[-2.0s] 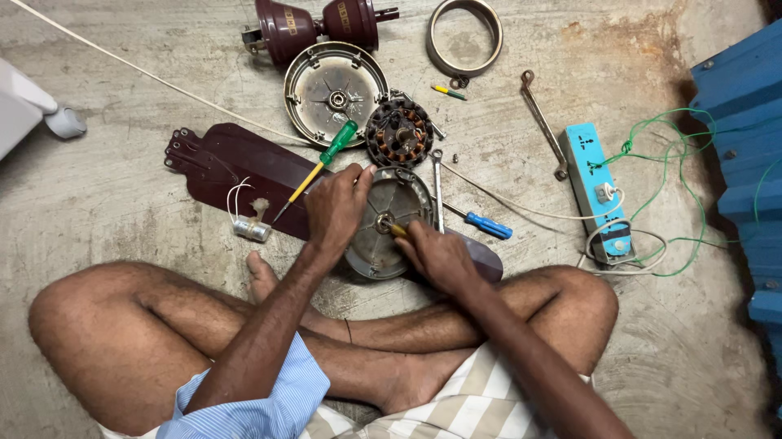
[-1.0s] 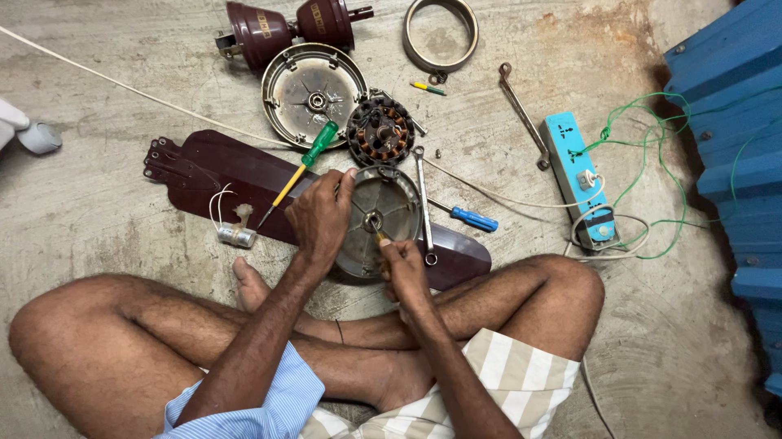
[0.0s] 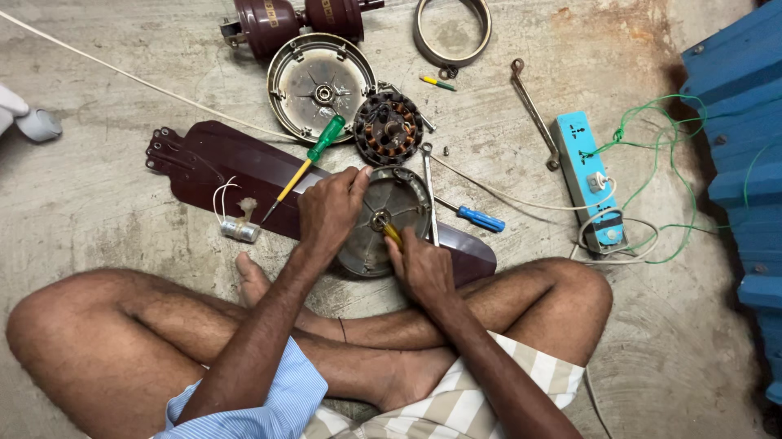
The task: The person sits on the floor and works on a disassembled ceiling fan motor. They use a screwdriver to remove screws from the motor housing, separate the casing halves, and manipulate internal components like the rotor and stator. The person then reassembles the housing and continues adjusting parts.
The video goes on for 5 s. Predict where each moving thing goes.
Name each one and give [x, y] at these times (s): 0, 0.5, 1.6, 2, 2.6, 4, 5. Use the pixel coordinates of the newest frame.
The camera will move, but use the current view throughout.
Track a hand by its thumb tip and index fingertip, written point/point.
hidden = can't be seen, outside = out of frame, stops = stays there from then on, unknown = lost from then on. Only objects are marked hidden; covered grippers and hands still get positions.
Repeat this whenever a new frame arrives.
yellow-handled screwdriver: [392, 234] [393, 229] [400, 227] [405, 222] [389, 234] [402, 226] [397, 227]
left hand: [367, 177]/[356, 187] [367, 175]/[362, 187] [384, 169]/[370, 180] [386, 168]/[372, 183] [369, 177]/[360, 183] [373, 202]/[357, 171] [375, 203]/[357, 170]
right hand: [389, 241]/[403, 242] [393, 241]/[408, 238] [397, 238]/[410, 233] [407, 235]/[422, 230] [389, 231]/[389, 248] [405, 229]/[406, 223] [398, 241]/[404, 226]

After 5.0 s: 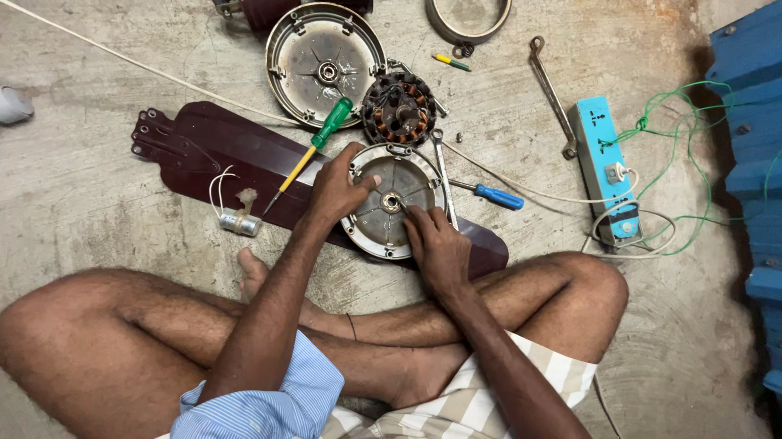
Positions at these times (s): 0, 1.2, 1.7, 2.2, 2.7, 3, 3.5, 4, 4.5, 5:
left hand: [379, 182]/[360, 145] [383, 179]/[370, 143] [387, 183]/[378, 151] [390, 182]/[372, 149] [388, 184]/[382, 155] [391, 183]/[374, 148] [391, 186]/[377, 152] [391, 187]/[376, 151] [390, 188]/[378, 156] [399, 189]/[385, 163]
right hand: [406, 224]/[412, 209] [434, 216]/[416, 201] [407, 214]/[413, 204] [406, 211]/[411, 199] [423, 214]/[406, 196] [410, 211]/[409, 199] [429, 191]/[402, 188] [407, 208]/[412, 196] [423, 210]/[428, 203] [419, 203]/[433, 204]

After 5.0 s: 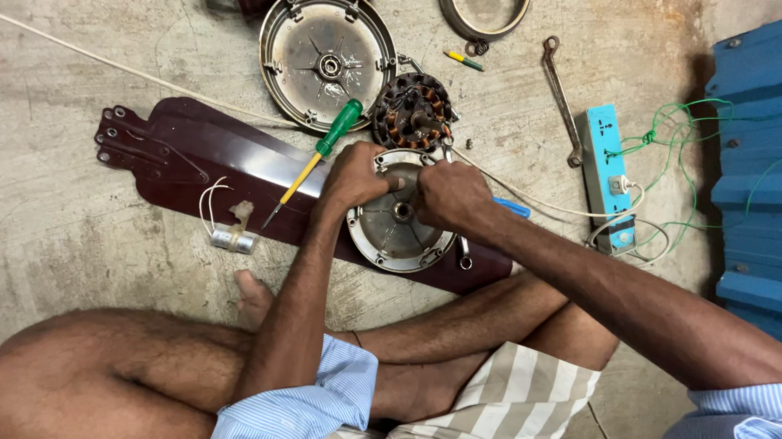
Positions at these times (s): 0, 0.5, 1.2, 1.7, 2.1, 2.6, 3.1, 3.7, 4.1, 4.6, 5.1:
round metal motor cover with grey ribbed interior: [403, 211] [402, 209] [404, 200] [403, 200] [405, 198] [408, 202] stops
yellow-handled screwdriver: hidden hidden [431, 210] [420, 205] [422, 202] [425, 199] [434, 202] [445, 221] [432, 216] [435, 197] [449, 201]
left hand: [404, 185]/[387, 153] [403, 184]/[387, 162] [401, 167]/[382, 155] [382, 177]/[353, 166] [383, 174]/[362, 154] [388, 173]/[368, 155] [389, 173]/[368, 149] [392, 169]/[374, 150] [393, 170]/[365, 142] [393, 176]/[370, 156] [393, 176]/[368, 152]
right hand: [427, 201]/[440, 202] [418, 208]/[432, 202] [430, 216]/[437, 204] [439, 216]/[434, 192] [443, 200]/[441, 201] [424, 201]/[432, 199] [435, 201]/[440, 213] [441, 226]/[440, 206] [433, 218]/[437, 203] [440, 204]/[437, 196] [442, 208]/[443, 201]

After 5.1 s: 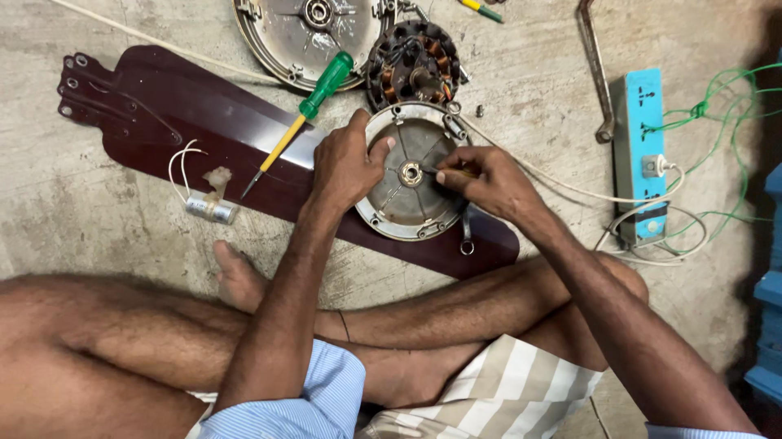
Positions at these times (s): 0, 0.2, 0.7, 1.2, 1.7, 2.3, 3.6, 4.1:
yellow-handled screwdriver: [450, 173] [444, 178] [437, 199] [433, 186] [437, 171] [436, 176] [450, 212] [445, 204]
left hand: [390, 144]/[366, 116] [390, 144]/[368, 123] [390, 140]/[374, 129] [401, 145]/[371, 113] [402, 155]/[379, 115] [395, 143]/[377, 111] [393, 136]/[373, 116] [394, 137]/[377, 117]
right hand: [441, 180]/[444, 173] [440, 181]/[439, 172] [441, 205]/[444, 190] [431, 182]/[440, 172] [460, 126]/[467, 97] [469, 146]/[479, 108] [451, 217]/[462, 202] [440, 209]/[441, 195]

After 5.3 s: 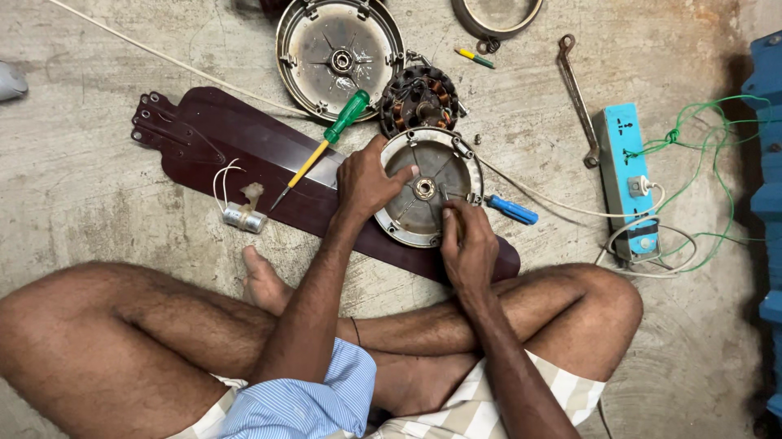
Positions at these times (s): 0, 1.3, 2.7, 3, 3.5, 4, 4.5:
right hand: [448, 213]/[451, 202] [435, 202]/[446, 194] [447, 180]/[437, 174] [451, 202]/[450, 194] [437, 211]/[446, 211] [457, 201]/[453, 196] [446, 196]/[455, 199]

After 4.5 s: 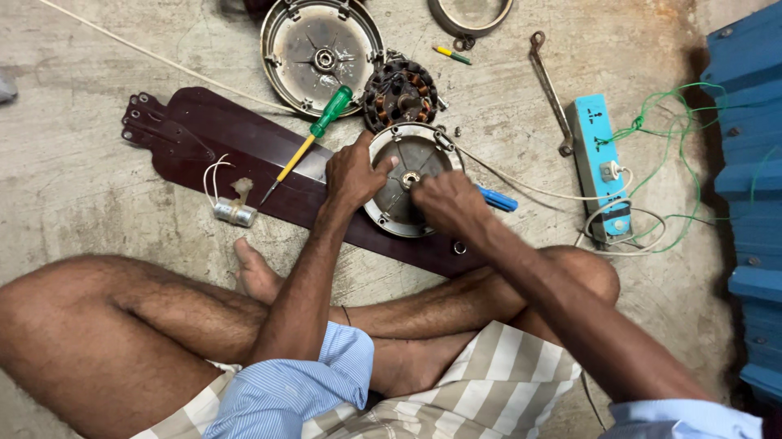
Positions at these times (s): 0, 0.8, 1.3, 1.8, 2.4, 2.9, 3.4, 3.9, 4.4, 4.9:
round metal motor cover with grey ribbed interior: [411, 179] [412, 179] [406, 181] [402, 181] [400, 169] [399, 170] [399, 171] [401, 162] [399, 167] [398, 170]
yellow-handled screwdriver: hidden [422, 207] [414, 203] [407, 196] [401, 189] [409, 184] [405, 184] [400, 184] [409, 188] [407, 191]
left hand: [395, 162]/[371, 136] [392, 162]/[368, 145] [395, 181]/[370, 162] [392, 177]/[357, 147] [383, 172]/[366, 157] [380, 172]/[352, 146] [380, 174]/[365, 152] [381, 167]/[367, 150] [373, 184]/[372, 164] [370, 165]/[357, 150]
right hand: [431, 189]/[441, 192] [418, 220]/[420, 197] [417, 207]/[416, 198] [410, 200]/[410, 194] [405, 195]/[406, 187] [413, 185]/[410, 190] [404, 191]/[399, 189] [399, 192]/[402, 175] [409, 191]/[410, 182] [409, 195]/[409, 185]

